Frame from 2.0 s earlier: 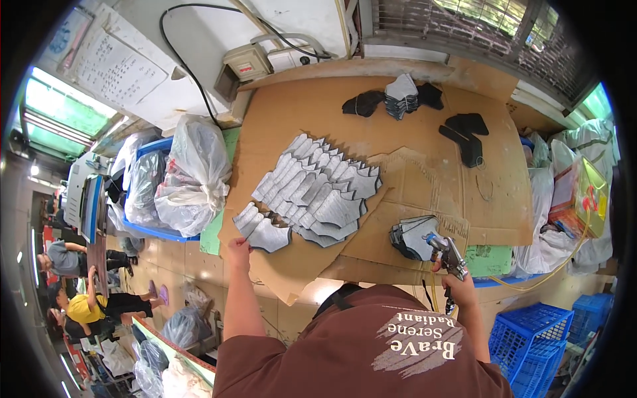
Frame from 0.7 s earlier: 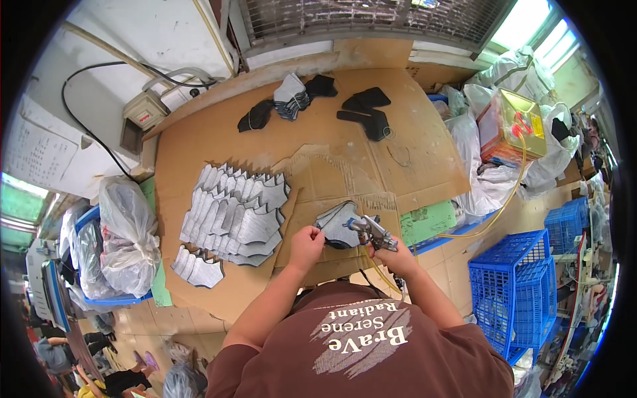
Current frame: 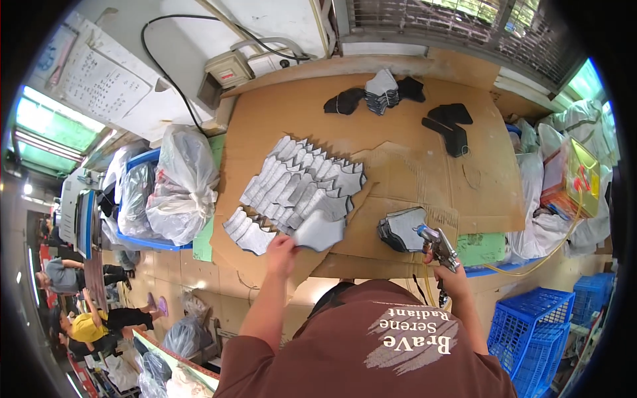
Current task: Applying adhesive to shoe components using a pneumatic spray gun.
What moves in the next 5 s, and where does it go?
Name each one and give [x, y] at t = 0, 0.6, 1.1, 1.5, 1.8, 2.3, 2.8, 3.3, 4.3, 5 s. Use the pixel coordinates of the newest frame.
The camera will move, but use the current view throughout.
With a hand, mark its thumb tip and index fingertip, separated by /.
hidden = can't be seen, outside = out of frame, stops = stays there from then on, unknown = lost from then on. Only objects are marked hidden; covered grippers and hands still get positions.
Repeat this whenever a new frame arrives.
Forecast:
metal pneumatic spray gun: [441, 248] [438, 247] [426, 248] [427, 246] [439, 244] [435, 248] [438, 247] [435, 246] [426, 245] [440, 246]
grey fabric shoe piece: [318, 231] [266, 246] [266, 246] [266, 246] [266, 246] [266, 246] [266, 246] hidden hidden hidden
grey fabric shoe piece: [407, 227] [407, 227] [407, 227] [405, 225] [405, 228] [404, 227] [404, 227] [275, 252] stops
grey fabric shoe piece: hidden hidden hidden hidden hidden hidden hidden [406, 230] [407, 227] [380, 225]
left hand: [292, 239]/[291, 239] [241, 253]/[240, 254] [380, 227]/[376, 219] [384, 228]/[382, 220] [384, 228]/[382, 221] [368, 230]/[367, 226] [386, 226]/[384, 221] [251, 259]/[253, 258] [387, 233]/[382, 221] [355, 233]/[352, 231]
right hand: [433, 268]/[430, 257] [434, 270]/[427, 258] [420, 266]/[417, 259] [422, 264]/[418, 259] [431, 261]/[428, 255] [427, 268]/[423, 258] [430, 270]/[425, 258] [431, 269]/[424, 250] [421, 265]/[416, 258] [434, 269]/[429, 255]

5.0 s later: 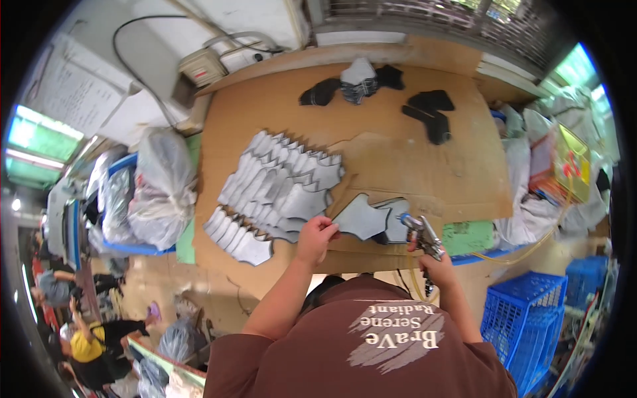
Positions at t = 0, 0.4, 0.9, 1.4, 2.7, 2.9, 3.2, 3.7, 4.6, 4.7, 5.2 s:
metal pneumatic spray gun: [425, 237] [417, 235] [409, 239] [410, 233] [427, 236] [425, 239] [422, 237] [416, 233] [404, 236] [404, 236] [424, 230]
grey fabric shoe piece: [360, 218] [262, 258] [261, 257] [261, 257] [261, 257] [261, 257] [261, 257] hidden hidden hidden hidden
grey fabric shoe piece: [396, 220] [396, 220] [396, 220] [396, 220] [393, 218] [392, 219] [348, 229] [269, 261] stops
left hand: [336, 227]/[333, 225] [241, 268]/[239, 267] [341, 228]/[336, 218] [370, 227]/[367, 210] [375, 212]/[376, 205] [371, 215]/[374, 211] [319, 232]/[323, 227] [245, 270]/[246, 266] [369, 220]/[366, 213] stops
right hand: [420, 260]/[414, 246] [415, 257]/[407, 243] [404, 259]/[398, 249] [406, 254]/[400, 247] [423, 260]/[417, 242] [422, 261]/[415, 248] [416, 258]/[410, 247] [414, 257]/[406, 244] [400, 254]/[397, 248] [401, 255]/[397, 248] [419, 251]/[415, 240]

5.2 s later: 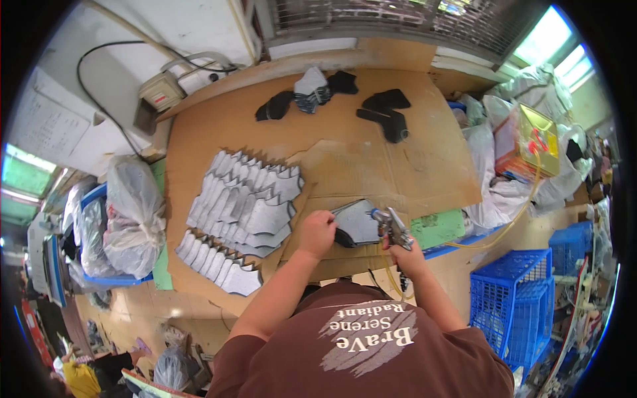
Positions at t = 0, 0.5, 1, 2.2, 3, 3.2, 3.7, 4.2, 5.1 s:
metal pneumatic spray gun: [393, 229] [390, 231] [381, 232] [396, 230] [382, 232] [383, 234] [378, 238] [373, 236] [387, 234]
grey fabric shoe piece: [357, 222] [280, 261] [247, 281] stops
grey fabric shoe piece: hidden [359, 219] [359, 219] [361, 220] [204, 235] [204, 231] stops
grey fabric shoe piece: hidden hidden hidden hidden [359, 219] [359, 219] [359, 219] [361, 215] [310, 217]
left hand: [334, 224]/[331, 220] [259, 271]/[257, 269] [233, 295]/[229, 295] [340, 224]/[336, 214] [190, 246]/[188, 245] [192, 243]/[189, 244] [314, 222]/[309, 210] [342, 228]/[339, 212] [281, 222]/[282, 220]
right hand: [391, 250]/[386, 240] [391, 257]/[380, 238] [385, 253]/[375, 246] [391, 249]/[386, 241] [384, 254]/[373, 241] [383, 256]/[374, 244] [376, 258]/[370, 247] [370, 254]/[366, 248] [389, 258]/[380, 246]

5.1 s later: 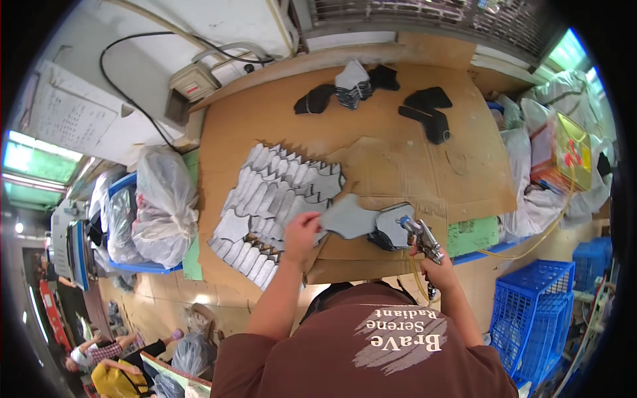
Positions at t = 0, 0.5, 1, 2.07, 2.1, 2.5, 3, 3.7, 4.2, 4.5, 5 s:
metal pneumatic spray gun: [423, 239] [415, 243] [410, 243] [429, 237] [430, 237] [426, 240] [416, 238] [407, 241] [404, 243] [417, 237] [423, 239]
grey fabric shoe piece: [347, 218] [239, 231] [239, 232] [239, 232] [239, 232] [239, 232] hidden hidden hidden hidden hidden
grey fabric shoe piece: [395, 224] [395, 224] [395, 224] [397, 225] [396, 224] [359, 223] [244, 239] stops
grey fabric shoe piece: hidden hidden hidden hidden hidden [395, 224] [395, 224] [394, 221] [394, 222] [391, 224] [363, 220]
left hand: [316, 220]/[318, 218] [218, 242]/[217, 239] [367, 228]/[363, 216] [374, 229]/[371, 216] [373, 229]/[371, 216] [334, 228]/[331, 226] [227, 247]/[226, 245] [370, 225]/[368, 217] [367, 223]/[366, 219] [365, 223]/[366, 218] [333, 222]/[335, 220]
right hand: [423, 263]/[415, 251] [415, 265]/[407, 256] [407, 262]/[401, 253] [423, 257]/[418, 245] [423, 257]/[419, 245] [423, 266]/[413, 250] [411, 258]/[405, 248] [404, 259]/[399, 252] [401, 261]/[397, 255] [411, 258]/[407, 249] [418, 260]/[412, 245]

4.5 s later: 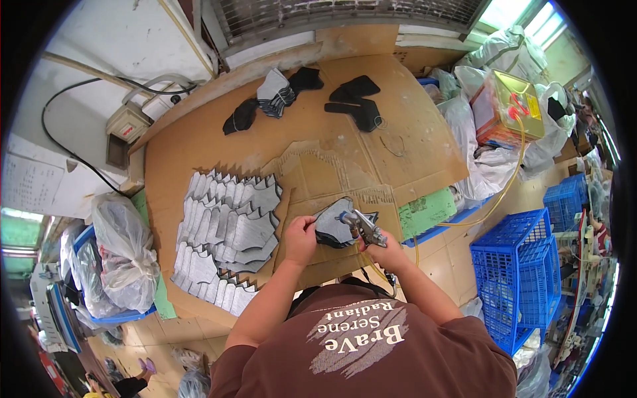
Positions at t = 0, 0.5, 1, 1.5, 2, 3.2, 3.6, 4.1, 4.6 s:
metal pneumatic spray gun: [366, 228] [372, 228] [363, 230] [359, 235] [355, 239] [375, 229] [367, 230] stops
grey fabric shoe piece: [336, 222] [308, 224] [214, 273] [209, 274] [209, 274] [209, 274] hidden hidden hidden
grey fabric shoe piece: hidden [343, 219] [343, 219] [343, 219] [343, 219] [270, 250] [220, 275] stops
left hand: [312, 226]/[312, 221] [281, 233]/[282, 230] [197, 286]/[195, 284] [300, 237]/[295, 231] [325, 236]/[318, 226] [245, 258]/[245, 257] [203, 287]/[201, 287] [318, 232]/[309, 225] [320, 233]/[312, 225]
right hand: [366, 249]/[359, 242] [372, 250]/[363, 237] [365, 251]/[356, 242] [363, 255]/[354, 246] [359, 257]/[354, 252] [382, 252]/[368, 239] [376, 252]/[361, 240] [363, 255]/[357, 247] [366, 252]/[359, 246]

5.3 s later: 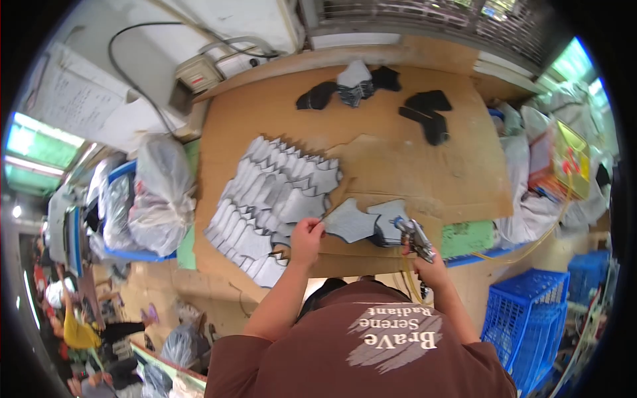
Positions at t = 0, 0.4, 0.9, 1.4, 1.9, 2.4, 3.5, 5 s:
metal pneumatic spray gun: [416, 239] [408, 238] [405, 241] [402, 237] [418, 234] [421, 236] [406, 238] [408, 238]
grey fabric shoe piece: [349, 221] [261, 254] [261, 254] [261, 254] [261, 254] [261, 254] hidden hidden
grey fabric shoe piece: [390, 219] [390, 219] [390, 219] [391, 216] [389, 216] [358, 219] [270, 262] hidden
grey fabric shoe piece: hidden hidden hidden hidden hidden [389, 221] [389, 221] [282, 261]
left hand: [322, 225]/[319, 223] [240, 261]/[239, 260] [323, 228]/[321, 221] [363, 217]/[363, 209] [364, 215]/[363, 210] [331, 227]/[331, 226] [365, 223]/[361, 215] [260, 270]/[259, 267]
right hand: [414, 262]/[407, 246] [409, 262]/[400, 249] [403, 260]/[398, 252] [400, 256]/[394, 249] [413, 254]/[409, 243] [417, 259]/[410, 243] [401, 257]/[396, 247] [410, 261]/[400, 246]

